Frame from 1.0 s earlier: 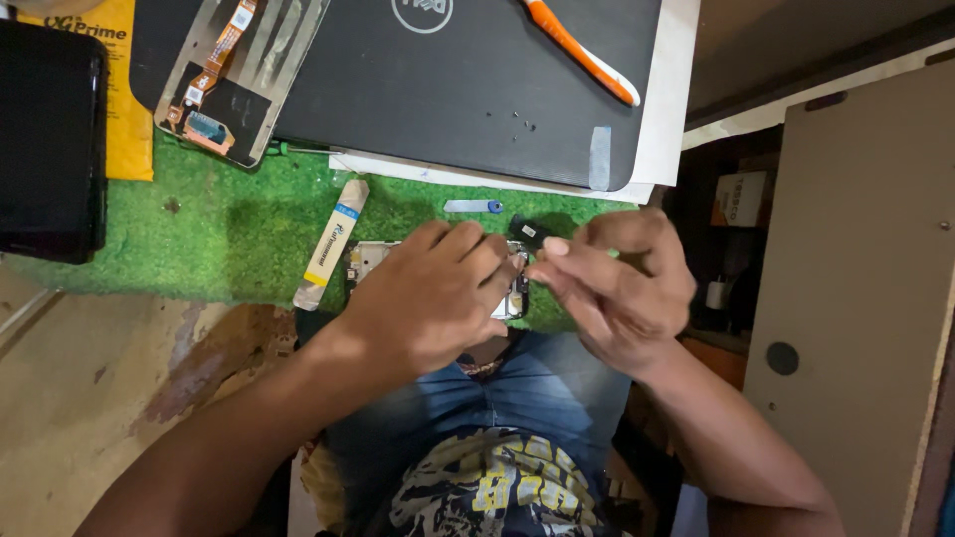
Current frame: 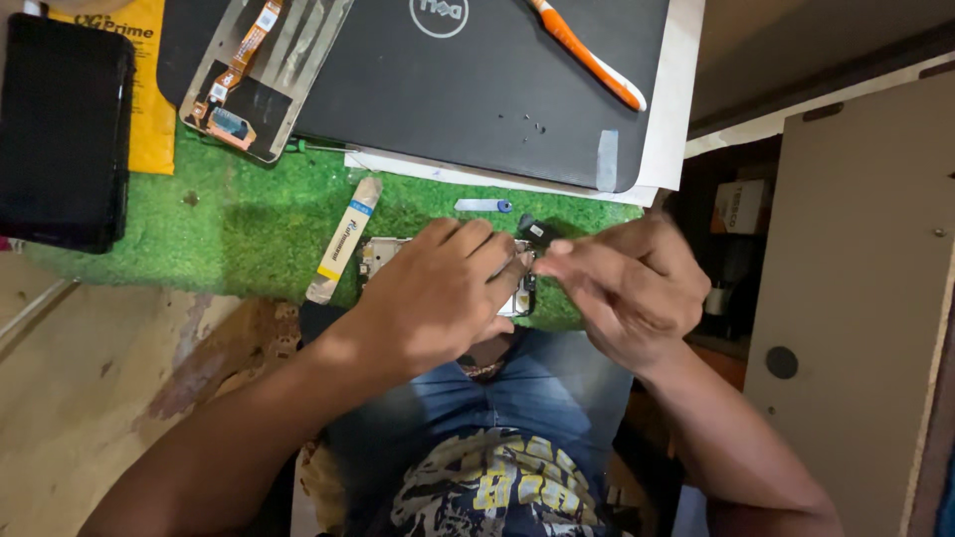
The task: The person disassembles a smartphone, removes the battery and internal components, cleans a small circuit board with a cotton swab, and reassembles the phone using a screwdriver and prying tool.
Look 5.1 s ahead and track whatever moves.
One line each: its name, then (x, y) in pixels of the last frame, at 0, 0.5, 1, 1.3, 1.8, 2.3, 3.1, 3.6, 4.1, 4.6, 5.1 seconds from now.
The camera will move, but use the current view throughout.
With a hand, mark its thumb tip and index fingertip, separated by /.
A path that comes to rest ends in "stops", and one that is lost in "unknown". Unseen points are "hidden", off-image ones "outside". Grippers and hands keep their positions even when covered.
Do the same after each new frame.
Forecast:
opened smartphone: (448, 276) (448, 275) (446, 273) (449, 270) (453, 268) (455, 268) (453, 270) (467, 265) (497, 269) (534, 298) (544, 301)
red and white screwdriver: (575, 264) (560, 244) (635, 238) (603, 263) (590, 296) (599, 290) (602, 283) (607, 269) (607, 278) (620, 296) (645, 307)
small black speaker module: (540, 234) (540, 234) (540, 234) (549, 240) (538, 264) (533, 264) (530, 265) (553, 258) (561, 259) hidden hidden
left hand: (505, 334)/(513, 270) (494, 338)/(509, 268) (486, 329)/(495, 266) (488, 322)/(495, 251) (495, 320)/(503, 250) (499, 322)/(517, 255) (497, 320)/(523, 255) (515, 315)/(541, 254) (545, 328)/(553, 230) (536, 279)/(535, 255) (543, 299)/(535, 278)
right hand: (542, 255)/(555, 227) (568, 249)/(568, 217) (609, 244)/(603, 210) (556, 267)/(568, 235) (543, 297)/(569, 259) (532, 318)/(556, 254) (536, 310)/(550, 245) (547, 277)/(552, 279) (557, 274)/(574, 280) (566, 281)/(571, 263) (572, 297)/(573, 281)

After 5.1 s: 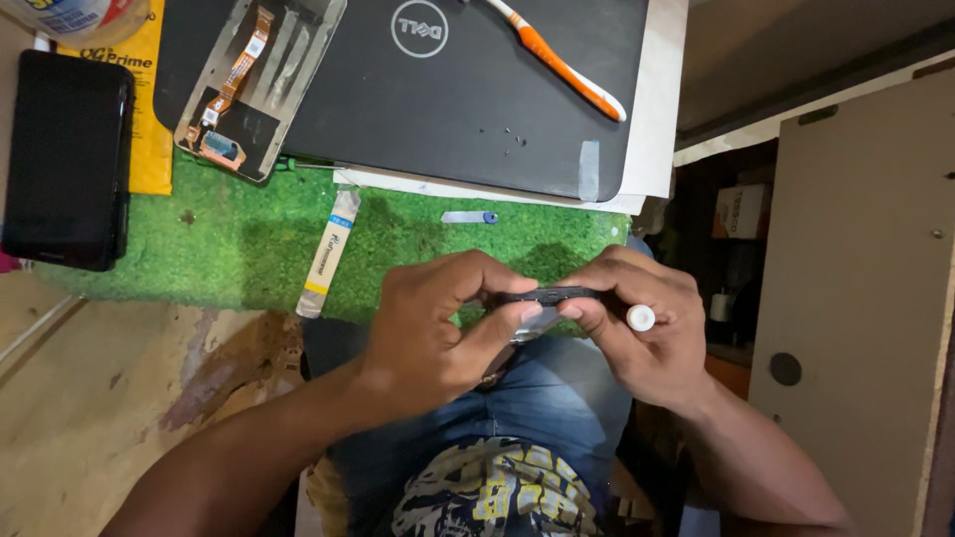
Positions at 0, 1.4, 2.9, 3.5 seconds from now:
opened smartphone: (534, 310) (544, 311) (565, 358) (549, 356)
red and white screwdriver: (636, 315) (649, 325) (664, 375) (724, 341)
left hand: (531, 308)/(523, 287) (525, 301)/(540, 283) (555, 377)/(560, 340) (549, 376)/(552, 351)
right hand: (563, 306)/(564, 290) (578, 303)/(583, 294) (569, 367)/(580, 338) (890, 348)/(696, 320)

